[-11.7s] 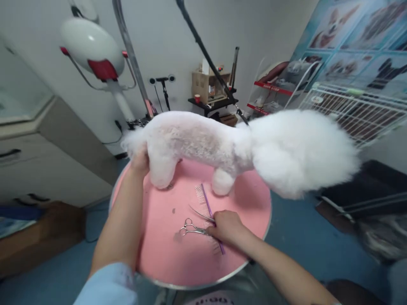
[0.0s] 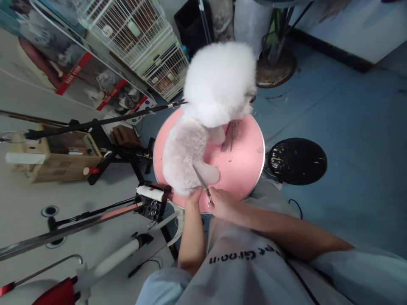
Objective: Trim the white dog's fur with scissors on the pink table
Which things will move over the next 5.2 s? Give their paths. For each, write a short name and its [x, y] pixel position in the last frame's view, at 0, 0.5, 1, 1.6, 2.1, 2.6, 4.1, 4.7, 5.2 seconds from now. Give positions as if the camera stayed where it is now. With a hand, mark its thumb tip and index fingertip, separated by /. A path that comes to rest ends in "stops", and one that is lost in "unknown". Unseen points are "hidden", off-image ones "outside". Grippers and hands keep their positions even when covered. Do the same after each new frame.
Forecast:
straight silver scissors: [203, 185] [206, 186] [206, 185] [208, 186] [216, 188] [209, 185] [206, 181] [207, 180] [204, 181]
right hand: [211, 203]/[208, 195] [211, 204]/[209, 198] [212, 206]/[210, 201] [214, 204]/[212, 201] [221, 196]/[217, 192] [211, 192]/[211, 189] [209, 191]/[208, 185] stops

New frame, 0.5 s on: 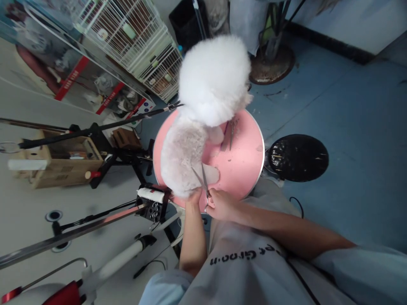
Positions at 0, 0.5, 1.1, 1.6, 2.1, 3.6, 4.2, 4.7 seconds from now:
straight silver scissors: [205, 186] [205, 186] [208, 187] [216, 188] [209, 185] [206, 181] [207, 180] [204, 182]
left hand: [184, 184]/[191, 178] [183, 183]/[189, 177] [180, 183]/[188, 174] [178, 182]/[182, 176] [181, 178]/[184, 175] stops
right hand: [211, 205]/[209, 198] [212, 206]/[210, 202] [214, 205]/[212, 202] [221, 196]/[217, 192] [211, 192]/[211, 189] [209, 191]/[208, 185] stops

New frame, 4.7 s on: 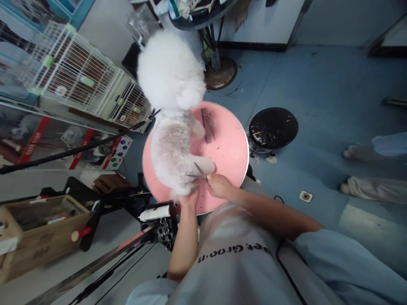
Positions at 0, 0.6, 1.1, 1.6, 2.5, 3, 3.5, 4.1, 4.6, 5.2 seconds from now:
fluffy white dog: [174, 130] [174, 130] [174, 130] [174, 132] [173, 134] [174, 135] [174, 136] [175, 137] [178, 137] [178, 137]
left hand: [178, 179]/[182, 174] [177, 180]/[183, 174] [177, 179]/[182, 174] [177, 181]/[182, 174] [176, 184]/[180, 175] [176, 184]/[180, 174] [177, 184]/[180, 175] [176, 185]/[178, 175] [179, 187]/[181, 178] [178, 188]/[180, 177]

